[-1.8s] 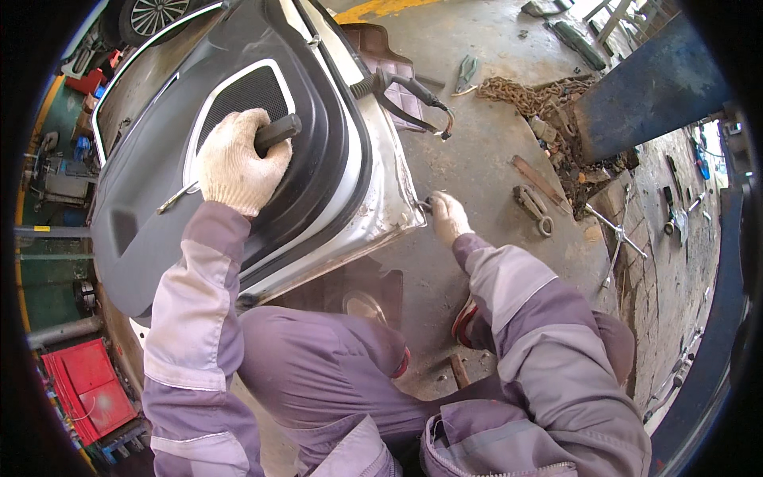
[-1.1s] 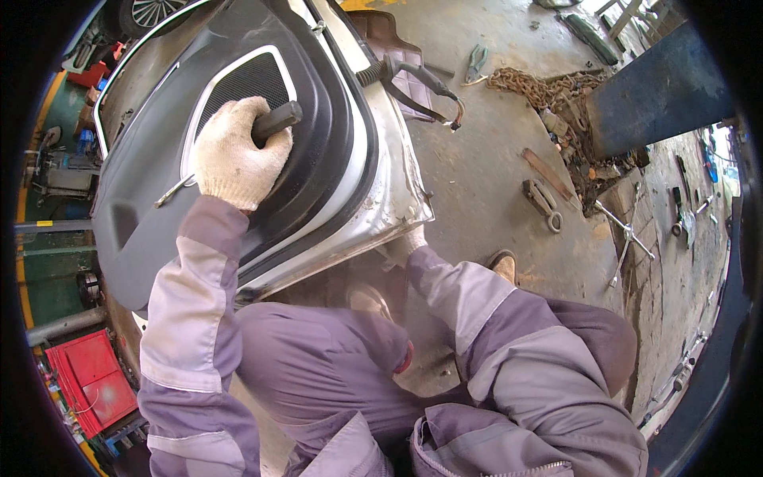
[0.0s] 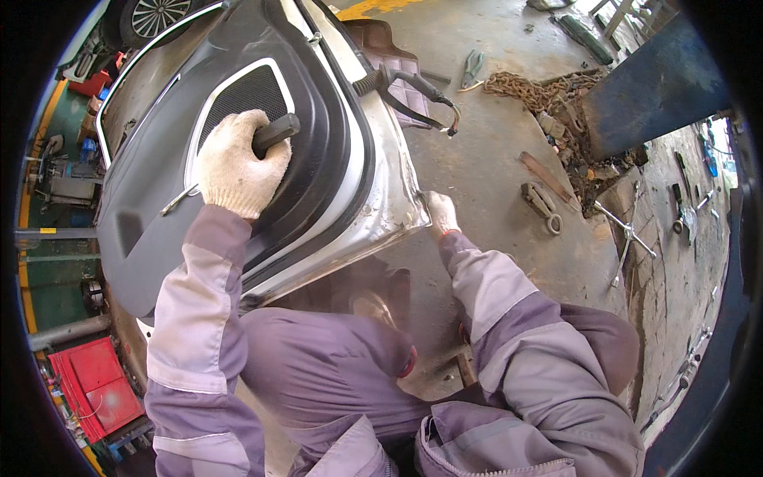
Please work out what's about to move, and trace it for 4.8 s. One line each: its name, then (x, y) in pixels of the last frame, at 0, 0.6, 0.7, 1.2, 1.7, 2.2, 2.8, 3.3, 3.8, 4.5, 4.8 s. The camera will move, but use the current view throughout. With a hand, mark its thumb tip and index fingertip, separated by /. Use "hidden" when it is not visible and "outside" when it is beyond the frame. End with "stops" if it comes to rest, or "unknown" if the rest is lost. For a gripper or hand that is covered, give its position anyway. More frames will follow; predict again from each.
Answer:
right hand: (422, 193)/(412, 202) (431, 188)/(419, 197) (428, 186)/(421, 197) (403, 203)/(390, 204) (409, 198)/(398, 200) (417, 191)/(409, 200) (414, 203)/(410, 209) (417, 204)/(408, 217) (402, 213)/(382, 220) (388, 221)/(374, 232) (416, 205)/(412, 215)

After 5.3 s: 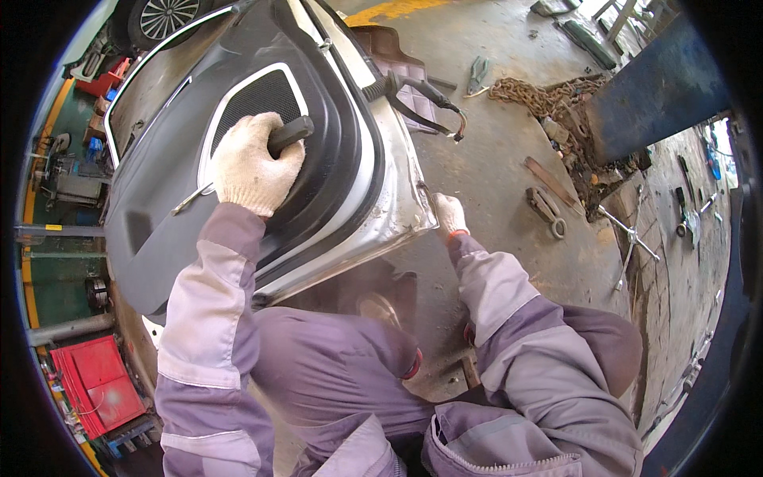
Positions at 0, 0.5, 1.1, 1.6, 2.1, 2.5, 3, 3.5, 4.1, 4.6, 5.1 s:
right hand: (434, 195)/(425, 206) (418, 204)/(417, 209) (414, 205)/(398, 208) (405, 208)/(396, 209) (430, 192)/(417, 198) (428, 190)/(417, 198) (403, 207)/(396, 215) (426, 187)/(416, 197) (391, 214)/(378, 223) (426, 188)/(418, 195) (429, 174)/(427, 188)

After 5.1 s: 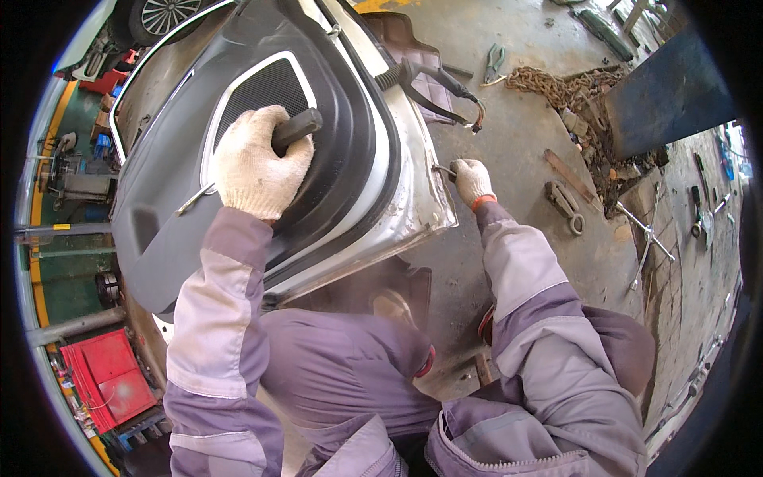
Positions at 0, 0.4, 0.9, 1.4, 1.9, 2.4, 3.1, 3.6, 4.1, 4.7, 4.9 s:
left hand: (298, 134)/(284, 119) (302, 134)/(286, 120) (301, 132)/(288, 117) (307, 124)/(294, 107) (302, 129)/(287, 114) stops
right hand: (453, 163)/(450, 178) (417, 193)/(404, 199) (453, 164)/(448, 178) (436, 179)/(425, 183) (448, 164)/(442, 176) (451, 156)/(448, 168) (400, 200)/(392, 205) (446, 161)/(443, 175) (434, 172)/(433, 173) (429, 172)/(420, 180) (446, 158)/(441, 171)

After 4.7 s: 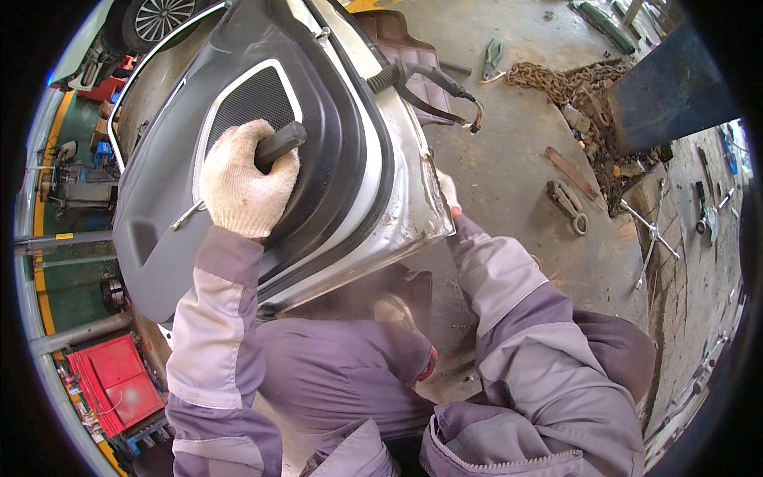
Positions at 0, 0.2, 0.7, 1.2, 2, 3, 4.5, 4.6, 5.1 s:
black-handled bent screwdriver: (241, 171) (239, 174) (242, 169) (241, 172) (233, 180) (240, 172) (248, 217) (255, 253) (530, 467)
short thin metal rod tool: (438, 166) (437, 166) (438, 166) hidden hidden hidden (702, 227) (705, 262) (543, 465)
left hand: (285, 150)/(272, 135) (284, 152)/(270, 136) (287, 149)/(272, 133) (284, 150)/(271, 134) (279, 154)/(265, 140) (284, 148)/(269, 132) (317, 199)/(306, 179) (343, 239)/(338, 224) (489, 445)/(510, 469)
right hand: (425, 175)/(416, 183) (441, 161)/(436, 174) (431, 168)/(433, 171) (415, 193)/(403, 197) (413, 208)/(404, 203) (423, 209)/(415, 210) (684, 244)/(668, 242) (680, 291)/(664, 280) (505, 423)/(488, 414)

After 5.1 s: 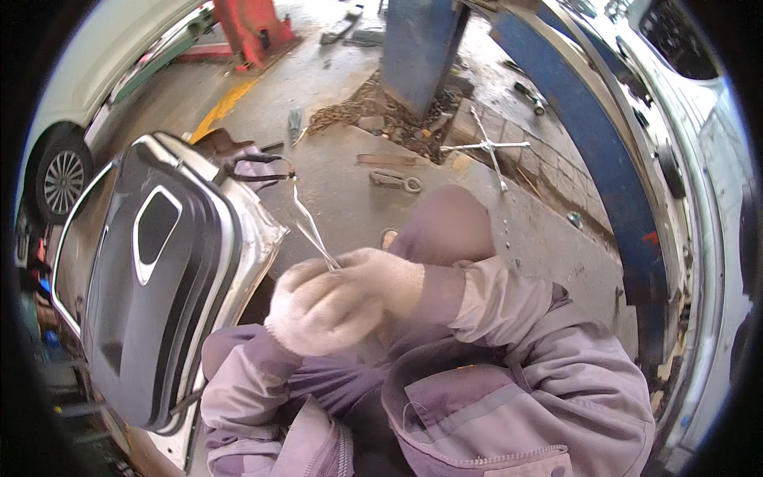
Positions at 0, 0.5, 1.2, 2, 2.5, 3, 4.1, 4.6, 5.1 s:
black-handled bent screwdriver: (331, 262) (505, 253) (464, 232) stops
short thin metal rod tool: (320, 244) (503, 234) (475, 220) stops
metal-handled hammer: hidden (471, 288) (454, 283) (491, 302) (462, 264) (398, 231) (379, 227) (385, 249) (386, 253)
brown quilted car floor mat: (238, 157) (238, 157) (238, 157) (238, 157) (238, 157) (238, 157) (213, 159) (209, 164) (204, 160)
left hand: (356, 312)/(372, 308) (177, 344)/(156, 336) (188, 394)/(184, 389) (239, 397)/(239, 398) (184, 406)/(186, 405) (297, 208)/(304, 200) (224, 168)/(213, 161) (210, 170)/(201, 159) (200, 177)/(198, 174)
right hand: (342, 282)/(327, 283) (495, 262)/(495, 264) (457, 289)/(463, 279) (486, 311)/(490, 313) (460, 278)/(461, 275) (405, 245)/(406, 232) (401, 242)/(402, 237) (401, 268)/(407, 268) (401, 264)/(405, 266)

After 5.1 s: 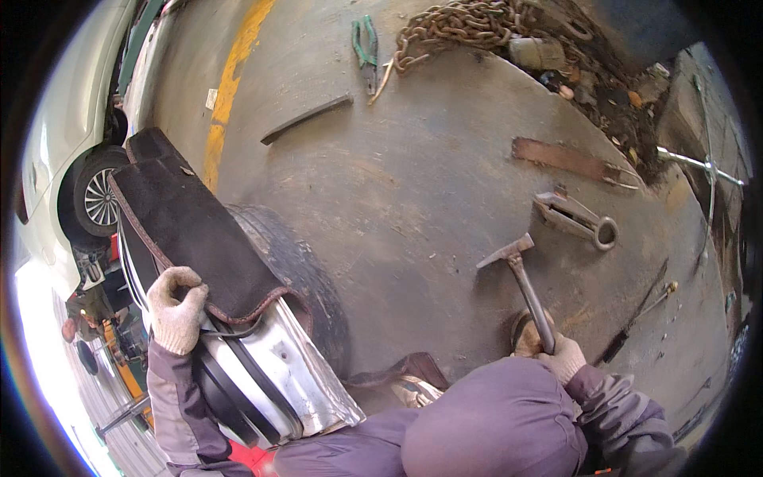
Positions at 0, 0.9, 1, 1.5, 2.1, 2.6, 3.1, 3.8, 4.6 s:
metal-handled hammer: (528, 292) (539, 300) (552, 281) (666, 257) hidden (402, 323) (482, 219) (509, 195) (509, 195)
brown quilted car floor mat: (197, 233) (260, 181) stops
green-handled pliers: (366, 52) (366, 52) (366, 52) (366, 52) (366, 52) (366, 52) (366, 52) (384, 41) (134, 454)
left hand: (200, 289)/(196, 283) (255, 469)/(242, 456) outside outside outside outside (210, 411)/(193, 398) (387, 455)/(391, 453) (316, 470)/(310, 464)
right hand: (539, 356)/(544, 343) (545, 350)/(552, 346) (557, 338)/(561, 330) (628, 345)/(635, 332) unknown

